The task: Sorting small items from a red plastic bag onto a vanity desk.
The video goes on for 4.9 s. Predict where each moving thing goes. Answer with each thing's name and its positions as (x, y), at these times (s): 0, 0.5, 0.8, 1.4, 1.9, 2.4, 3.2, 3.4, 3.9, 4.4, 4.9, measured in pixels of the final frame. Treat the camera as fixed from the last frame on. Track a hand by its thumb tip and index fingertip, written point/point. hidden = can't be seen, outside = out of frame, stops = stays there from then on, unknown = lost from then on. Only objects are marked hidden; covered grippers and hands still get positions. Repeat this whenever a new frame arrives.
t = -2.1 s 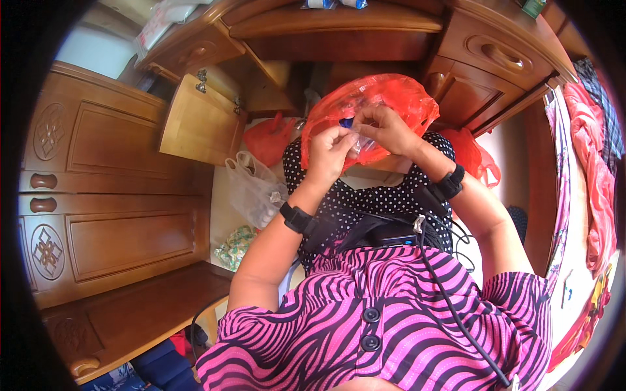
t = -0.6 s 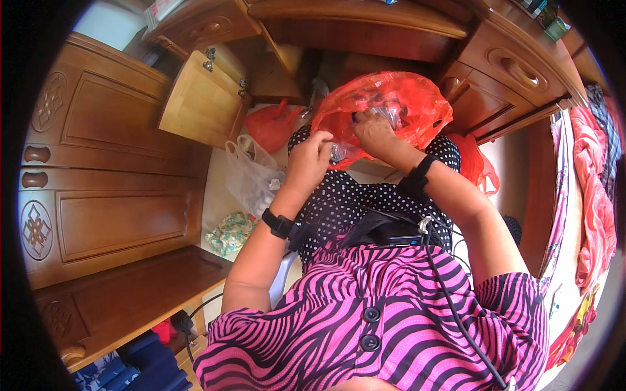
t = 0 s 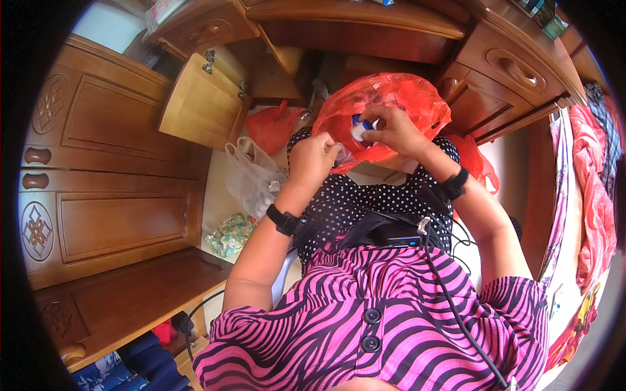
small white bottle with blue cap: (362, 129) (361, 140) (367, 145) (365, 138) (364, 136) (365, 146) (358, 153) (361, 151) (367, 155) (370, 158) (372, 139)
small clear zip bag: (341, 153) (350, 146) (361, 145) (361, 142) (369, 139) (366, 143) (360, 145) (361, 145) (367, 148) (369, 151) (372, 133)
left hand: (337, 147)/(331, 147) (347, 138)/(351, 137) (357, 143)/(358, 135) (355, 137)/(359, 129) (368, 146)/(377, 131) (368, 147)/(360, 110) (360, 143)/(362, 131) (354, 138)/(356, 136) (357, 143)/(355, 143) (360, 146)/(359, 146) (369, 122)/(365, 122)
right hand: (366, 139)/(361, 122) (363, 145)/(362, 134) (371, 151)/(371, 138) (369, 144)/(365, 129) (372, 145)/(374, 137) (374, 144)/(372, 136) (373, 147)/(375, 145) (374, 147)/(374, 144) (375, 142)/(375, 138) (376, 150)/(377, 144) (378, 129)/(379, 123)

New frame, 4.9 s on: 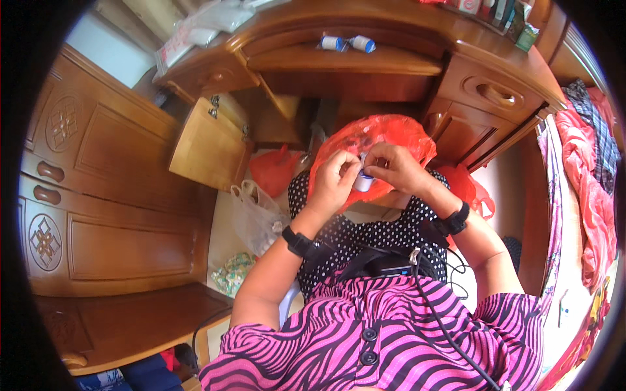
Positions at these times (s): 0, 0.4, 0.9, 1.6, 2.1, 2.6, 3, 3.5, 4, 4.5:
small white bottle with blue cap: (363, 181) (386, 20) hidden hidden hidden hidden hidden hidden hidden hidden
small clear zip bag: (363, 176) (391, 18) hidden hidden hidden hidden hidden hidden hidden hidden
small clear zip bag: hidden hidden hidden (348, 177) (353, 179) (350, 175) (351, 173) (357, 185) (356, 192) (357, 206)
left hand: (359, 166)/(356, 166) (363, 187)/(357, 179) (354, 179)/(349, 176) (347, 180)/(350, 171) (348, 179)/(350, 172) (342, 181)/(341, 168) (335, 174)/(339, 167) (348, 176)/(349, 169) (353, 189)/(352, 191) (356, 199)/(356, 200)
right hand: (368, 172)/(368, 166) (405, 17)/(400, 19) (384, 100)/(381, 93) (358, 176)/(353, 166) (360, 177)/(361, 178) (365, 173)/(369, 175) (370, 170)/(372, 169) (354, 174)/(352, 171) (355, 182)/(356, 180) (360, 199)/(362, 199)

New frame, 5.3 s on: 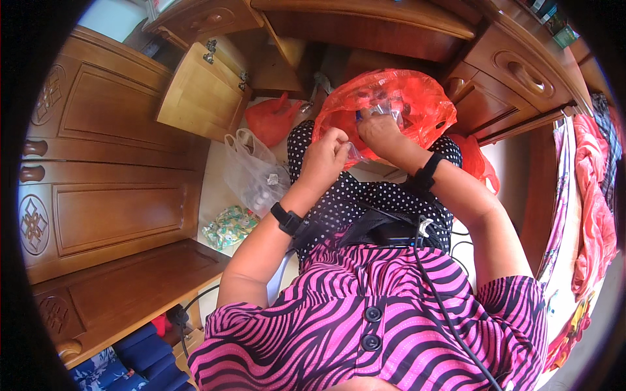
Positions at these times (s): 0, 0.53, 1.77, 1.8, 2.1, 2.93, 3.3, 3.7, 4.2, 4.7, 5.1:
small white bottle with blue cap: hidden (358, 134) (373, 145) (373, 145) (372, 145) (367, 146) (366, 156) (364, 157) (366, 164) (342, 144) (353, 166)
small clear zip bag: (353, 153) (351, 150) (375, 146) (375, 147) (374, 145) (369, 142) (367, 149) (365, 151) (366, 158) (345, 140) (355, 165)
left hand: (348, 144)/(345, 144) (344, 142)/(343, 141) (369, 149)/(374, 136) (369, 150)/(374, 137) (371, 149)/(378, 136) (373, 157)/(371, 129) (363, 146)/(367, 137) (358, 143)/(359, 143) (363, 152)/(361, 151) (336, 133)/(337, 132) (351, 156)/(347, 154)
right hand: (370, 135)/(370, 132) (367, 135)/(366, 127) (370, 148)/(371, 143) (370, 148)/(372, 144) (370, 145)/(375, 141) (383, 136)/(376, 127) (376, 147)/(377, 145) (376, 152)/(379, 148) (372, 157)/(373, 148) (377, 137)/(375, 134) (366, 134)/(365, 132)

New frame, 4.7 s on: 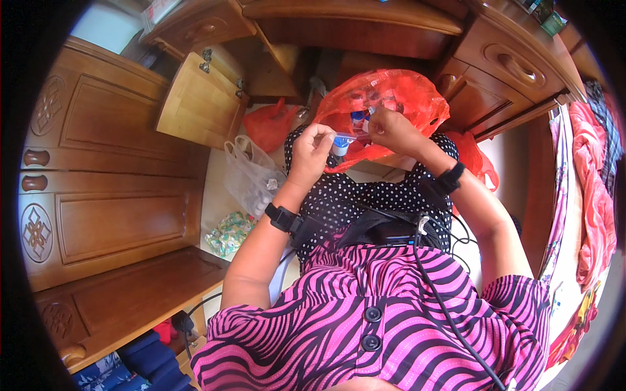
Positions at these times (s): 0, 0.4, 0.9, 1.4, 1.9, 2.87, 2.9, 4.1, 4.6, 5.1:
small white bottle with blue cap: (339, 146) (352, 167) (356, 154) (352, 145) hidden hidden hidden hidden hidden hidden
small clear zip bag: (342, 142) (354, 166) (357, 150) hidden hidden hidden hidden hidden hidden hidden
small clear zip bag: hidden hidden (370, 123) (367, 137) (367, 140) (368, 146) (368, 146) (359, 145) (350, 150) (352, 156)
left hand: (332, 135)/(334, 134) (349, 157)/(346, 155) (345, 142)/(345, 143) (365, 138)/(362, 123) (357, 136)/(359, 136) (362, 145)/(361, 143) (363, 146)/(362, 144) (354, 146)/(351, 148) (343, 140)/(342, 138) (343, 144)/(340, 145)
right hand: (374, 138)/(372, 134) (364, 135)/(363, 133) (379, 126)/(373, 122) (370, 135)/(369, 131) (368, 134)/(366, 129) (373, 139)/(373, 136) (373, 139)/(373, 137) (368, 134)/(369, 135) (369, 145)/(371, 143) (377, 151)/(371, 148)

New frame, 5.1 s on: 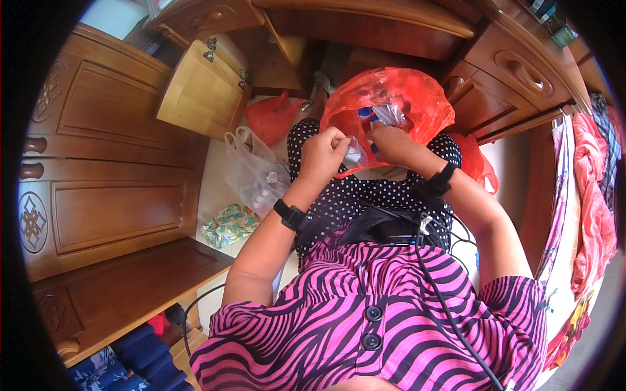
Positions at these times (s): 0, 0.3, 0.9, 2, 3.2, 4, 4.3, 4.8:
small white bottle with blue cap: (376, 147) (379, 132) (372, 143) (366, 137) (361, 141) (363, 145) (364, 143) (369, 155)
small clear zip bag: (354, 152) (354, 155) (363, 149) (364, 143) (369, 139) (371, 141) (367, 140) (369, 149)
left hand: (346, 141)/(343, 141) (348, 141)/(343, 142) (360, 142)/(360, 134) (363, 136)/(369, 121) (372, 145)/(373, 119) (375, 156)/(371, 142) (375, 153)/(374, 140) (363, 141)/(367, 139)
right hand: (379, 149)/(373, 145) (379, 141)/(375, 126) (364, 147)/(371, 135) (370, 142)/(364, 129) (373, 141)/(372, 131) (386, 141)/(386, 135) (380, 143)/(381, 137) (379, 150)/(383, 144)

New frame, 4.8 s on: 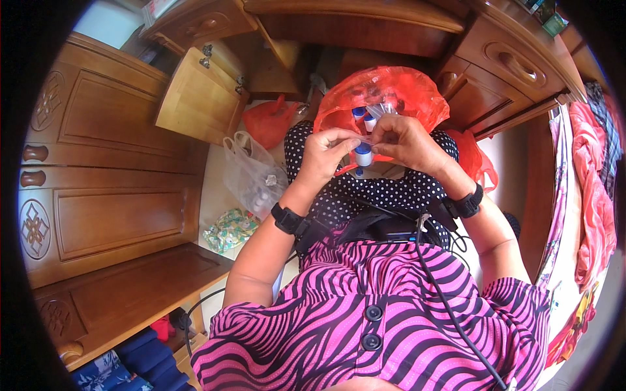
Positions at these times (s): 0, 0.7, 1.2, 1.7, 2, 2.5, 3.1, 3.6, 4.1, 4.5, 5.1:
small white bottle with blue cap: (364, 154) (368, 156) (368, 159) (368, 163) (359, 154) (395, 107) hidden hidden hidden hidden hidden
small clear zip bag: (364, 149) (368, 150) (368, 154) (368, 158) (362, 150) (396, 103) (492, 5) hidden hidden hidden hidden
left hand: (357, 141)/(361, 139) (358, 144)/(361, 142) (361, 145)/(360, 145) (364, 151)/(362, 149) (352, 143)/(352, 142) (354, 141)/(356, 140) (354, 143)/(351, 141) (369, 142)/(369, 134) (368, 135)/(365, 130) (368, 127)/(361, 115) (347, 114)/(350, 112)
right hand: (374, 149)/(378, 143) (380, 150)/(386, 145) (373, 143)/(374, 136) (373, 154)/(373, 149) (398, 157)/(396, 150) (407, 97)/(407, 98) (507, 6)/outside (387, 117)/(389, 115) (386, 110)/(387, 107) (381, 102)/(383, 98) (383, 107)/(383, 108)

